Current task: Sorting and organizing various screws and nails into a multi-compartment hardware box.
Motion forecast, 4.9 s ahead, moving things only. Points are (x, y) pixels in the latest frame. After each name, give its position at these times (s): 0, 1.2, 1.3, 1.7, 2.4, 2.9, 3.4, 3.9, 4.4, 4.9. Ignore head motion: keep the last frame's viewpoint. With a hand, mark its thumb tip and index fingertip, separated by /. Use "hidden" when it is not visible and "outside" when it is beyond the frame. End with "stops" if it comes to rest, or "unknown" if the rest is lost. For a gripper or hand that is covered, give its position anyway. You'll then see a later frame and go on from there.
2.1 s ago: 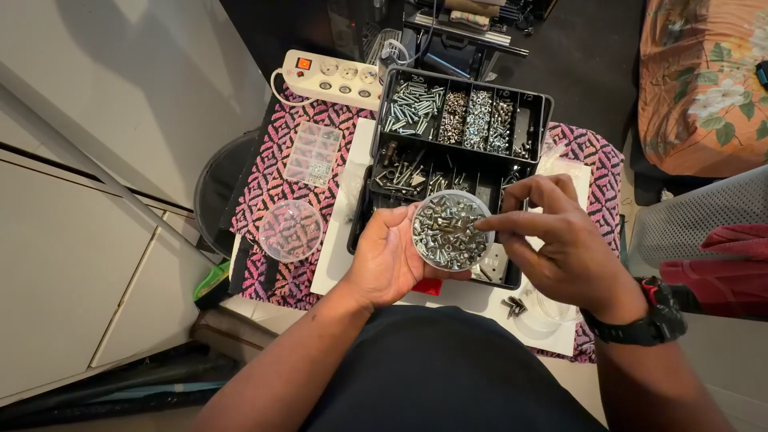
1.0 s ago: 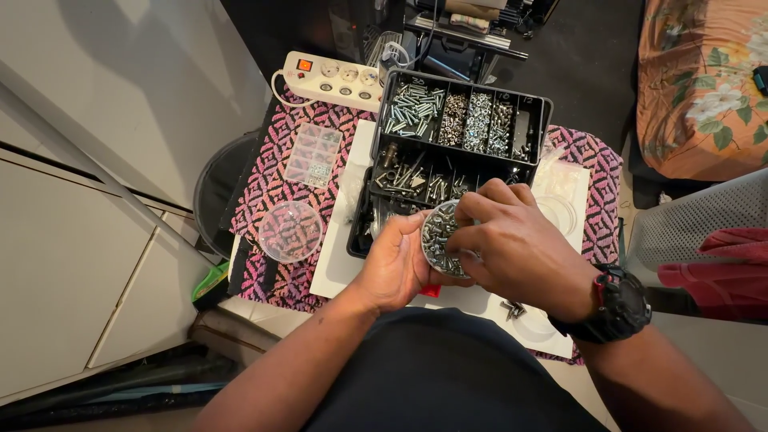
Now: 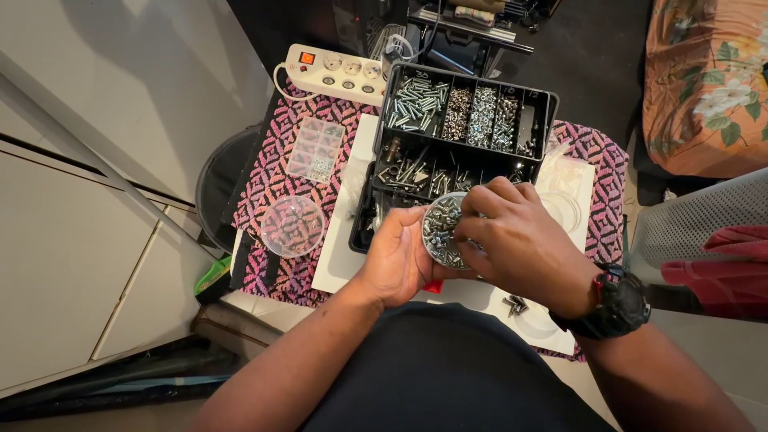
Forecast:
round clear plastic tub of screws: (460, 230) (458, 230) (458, 231) (459, 232) (458, 235) (436, 226) (422, 233) (426, 221) (438, 209) (444, 211)
left hand: (417, 207)/(467, 203) (415, 206)/(467, 205) (416, 206)/(466, 206) (417, 206)/(469, 206) (418, 211)/(465, 210) (395, 206)/(443, 203) (380, 216)/(427, 211) (382, 206)/(429, 198) (393, 196)/(441, 184) (400, 196)/(448, 186)
right hand: (461, 250)/(465, 243) (466, 267)/(448, 255) (473, 258)/(460, 252) (466, 251)/(449, 249) (455, 254)/(450, 251) (535, 204)/(531, 208) (505, 164)/(499, 162) (477, 135)/(468, 137) (510, 215)/(482, 202) (493, 226)/(474, 217)

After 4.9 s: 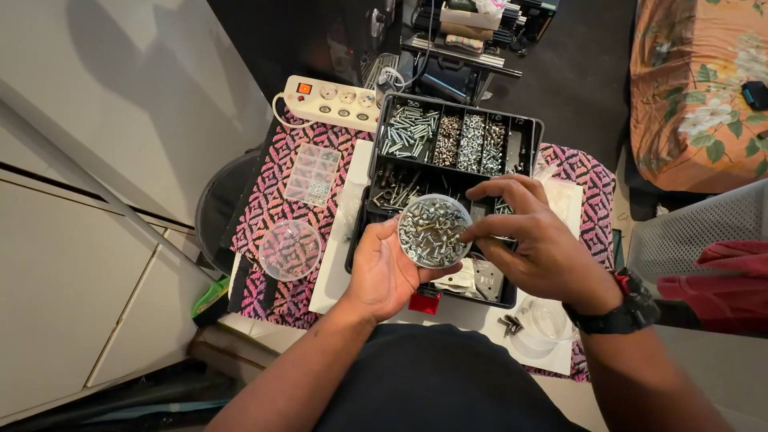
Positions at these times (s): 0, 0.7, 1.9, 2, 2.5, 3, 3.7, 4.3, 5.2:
round clear plastic tub of screws: (434, 232) (434, 234) (435, 239) (435, 239) (434, 235) (435, 235) (437, 237) (441, 240) (411, 237)
left hand: (392, 218)/(438, 207) (394, 220)/(436, 207) (396, 226)/(441, 216) (397, 227)/(441, 215) (393, 224)/(438, 212) (396, 225)/(438, 211) (398, 227)/(441, 216) (402, 228)/(442, 215) (373, 230)/(412, 216)
right hand: (482, 246)/(463, 237) (457, 251)/(449, 243) (454, 256)/(447, 250) (453, 256)/(447, 249) (451, 250)/(456, 253) (450, 247)/(461, 252) (480, 243)/(479, 243) (452, 256)/(444, 244) (511, 190)/(510, 199)

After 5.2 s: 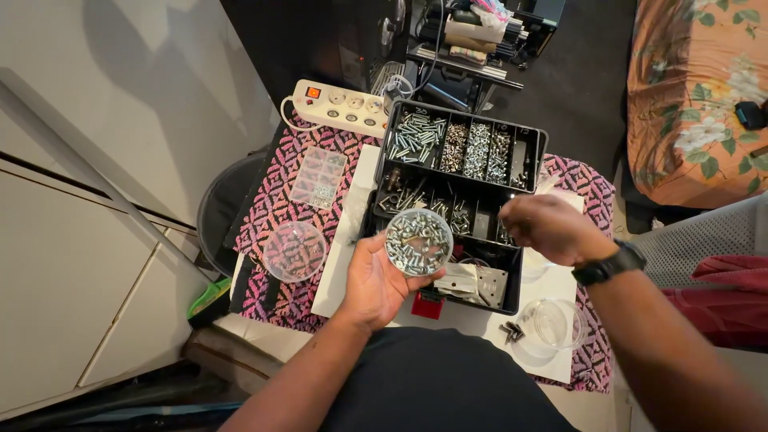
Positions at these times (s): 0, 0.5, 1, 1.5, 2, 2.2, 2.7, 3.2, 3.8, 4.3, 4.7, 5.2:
round clear plastic tub of screws: (418, 242) (401, 207) (400, 206) (416, 216) (422, 220) (419, 220) (421, 223) (421, 242) (419, 247) (384, 206) (326, 211) (339, 214)
silver metal washer: hidden (410, 196) (409, 196) (425, 206) hidden hidden hidden hidden hidden hidden (532, 211) (547, 225)
left hand: (380, 234)/(418, 222) (358, 202)/(397, 183) (357, 201)/(399, 188) (372, 209)/(417, 194) (378, 212)/(422, 193) (378, 210)/(421, 193) (377, 216)/(422, 199) (380, 233)/(418, 216) (379, 236)/(418, 222) (340, 202)/(379, 183) (275, 206)/(321, 178) (289, 212)/(334, 191)
right hand: (516, 198)/(515, 207) (478, 163)/(473, 153) (475, 152)/(470, 154) (465, 219)/(445, 196) (436, 223)/(433, 211) (433, 232)/(426, 219) (437, 238)/(431, 226) (438, 251)/(430, 242) (433, 255)/(433, 246) (480, 193)/(471, 180) (549, 215)/(537, 204) (554, 231)/(544, 216)

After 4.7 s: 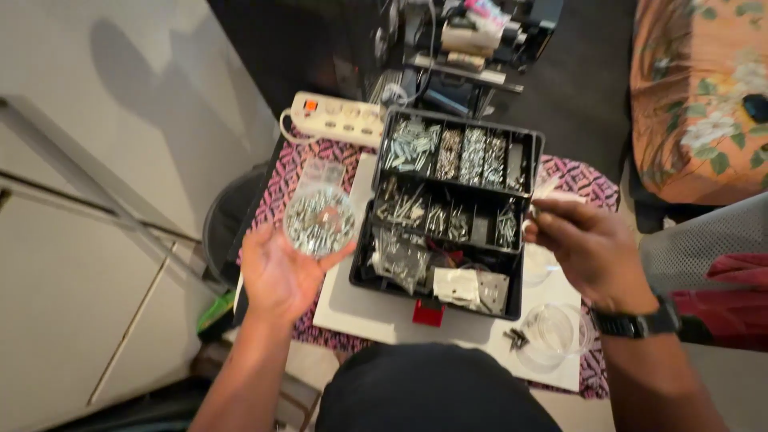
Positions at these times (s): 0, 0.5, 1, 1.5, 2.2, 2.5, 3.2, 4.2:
round clear plastic tub of screws: (319, 222) (333, 224) (323, 218) (275, 223) (198, 264) (187, 277) (194, 303) (409, 257)
silver metal washer: (530, 214) (547, 227) (561, 222) (518, 214) (372, 229) (348, 237) (298, 262) hidden
left hand: (266, 220)/(313, 189) (282, 224)/(328, 200) (272, 219)/(317, 190) (217, 234)/(270, 199) (129, 292)/(195, 239) (116, 306)/(183, 251) (128, 332)/(185, 280) (366, 248)/(407, 232)
right hand: (549, 217)/(536, 206) (555, 233)/(545, 218) (564, 231)/(557, 221) (521, 224)/(523, 215) (378, 237)/(381, 222) (352, 245)/(356, 233) (320, 249)/(312, 235) (447, 283)/(440, 260)

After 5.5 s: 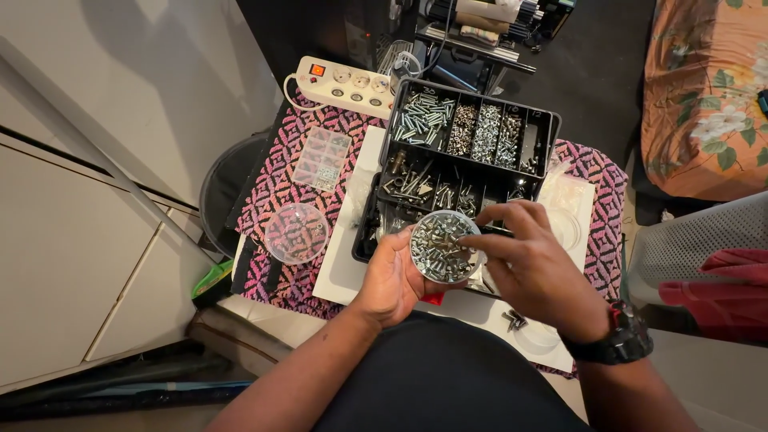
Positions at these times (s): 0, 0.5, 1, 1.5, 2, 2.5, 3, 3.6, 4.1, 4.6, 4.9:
round clear plastic tub of screws: (446, 247) (444, 247) (406, 240) (368, 246) (380, 247) (415, 240) (467, 238) (470, 241) (494, 246) (492, 254) (492, 258)
small dark metal fastener: hidden hidden (421, 232) (407, 225) (426, 231) (570, 230) (563, 288) hidden hidden hidden hidden
left hand: (406, 227)/(450, 221) (404, 229)/(445, 220) (367, 228)/(406, 216) (326, 244)/(366, 224) (336, 243)/(379, 225) (369, 227)/(410, 215) (430, 218)/(472, 217) (433, 219)/(477, 221) (451, 224)/(493, 222) (448, 225)/(497, 226) (448, 229)/(495, 232)
right hand: (489, 258)/(464, 244) (466, 258)/(464, 243) (433, 234)/(431, 227) (415, 225)/(405, 226) (441, 230)/(427, 221) (580, 231)/(573, 224) (568, 291)/(565, 287) (571, 295)/(571, 292) (534, 273)/(530, 257) (502, 277)/(480, 262) (505, 284)/(478, 258)

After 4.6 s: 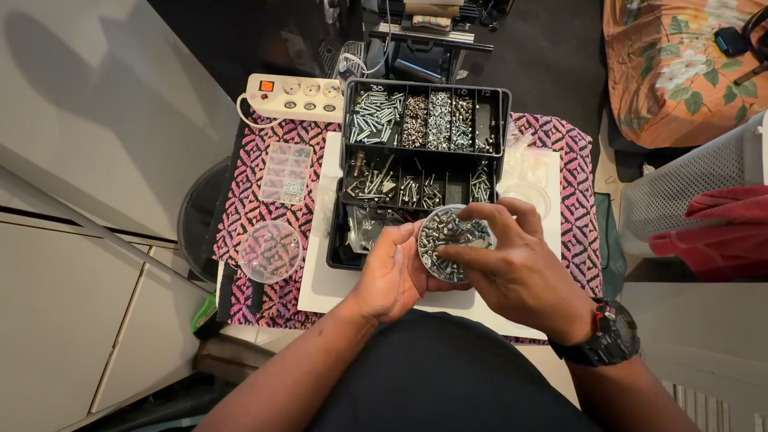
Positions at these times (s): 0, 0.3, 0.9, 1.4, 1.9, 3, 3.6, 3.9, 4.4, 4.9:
round clear plastic tub of screws: (456, 244) (457, 248) (453, 245) (451, 240) (451, 242) (434, 239) (438, 241) (439, 240) (447, 245) (453, 250)
small metal washer: hidden hidden hidden (445, 242) hidden (559, 275) hidden hidden hidden hidden
left hand: (408, 221)/(459, 214) (409, 225)/(459, 221) (405, 223)/(454, 219) (400, 221)/(450, 212) (404, 221)/(453, 213) (389, 219)/(439, 216) (392, 222)/(441, 217) (394, 224)/(444, 217) (404, 226)/(450, 224) (411, 228)/(456, 227)
right hand: (467, 265)/(442, 254) (472, 272)/(440, 251) (482, 260)/(458, 246) (474, 272)/(443, 251) (454, 261)/(440, 252) (561, 277)/(565, 271) (522, 264)/(518, 251) (489, 279)/(464, 261) (484, 261)/(460, 246) (459, 268)/(453, 253)

